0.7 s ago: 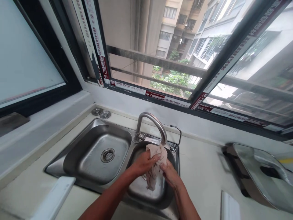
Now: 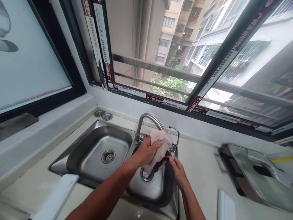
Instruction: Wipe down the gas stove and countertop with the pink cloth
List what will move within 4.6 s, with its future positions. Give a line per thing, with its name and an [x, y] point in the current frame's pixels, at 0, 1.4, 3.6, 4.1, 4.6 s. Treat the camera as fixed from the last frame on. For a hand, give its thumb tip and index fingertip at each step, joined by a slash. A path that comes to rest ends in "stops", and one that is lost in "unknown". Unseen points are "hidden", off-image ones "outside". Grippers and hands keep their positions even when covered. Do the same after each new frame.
pink cloth: [158, 150] [164, 156] [159, 176] [149, 171] [152, 173]
left hand: [166, 142]/[165, 145] [140, 147]/[144, 152] [156, 174]/[163, 178] unknown
right hand: [169, 159]/[166, 160] [172, 158]/[170, 146] unknown

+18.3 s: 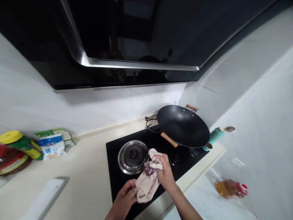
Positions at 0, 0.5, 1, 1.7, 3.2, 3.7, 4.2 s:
pink cloth: [148, 177] [155, 158] [136, 141] [120, 201] [133, 197] [137, 204] [143, 170]
left hand: [139, 188]/[141, 185] [106, 205]/[105, 197] unknown
right hand: [158, 165]/[154, 157] [154, 154]/[157, 145] [129, 142]/[129, 139] outside [148, 184]/[144, 175] [151, 207]/[145, 207] [158, 144]/[157, 140]

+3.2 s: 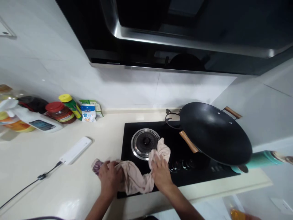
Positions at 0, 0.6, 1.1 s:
pink cloth: [136, 175] [139, 183] [151, 157]
left hand: [118, 167]/[116, 163] [132, 179]/[133, 169] [143, 174]/[145, 169]
right hand: [153, 171]/[151, 162] [150, 191]/[145, 188] [172, 139]/[173, 135]

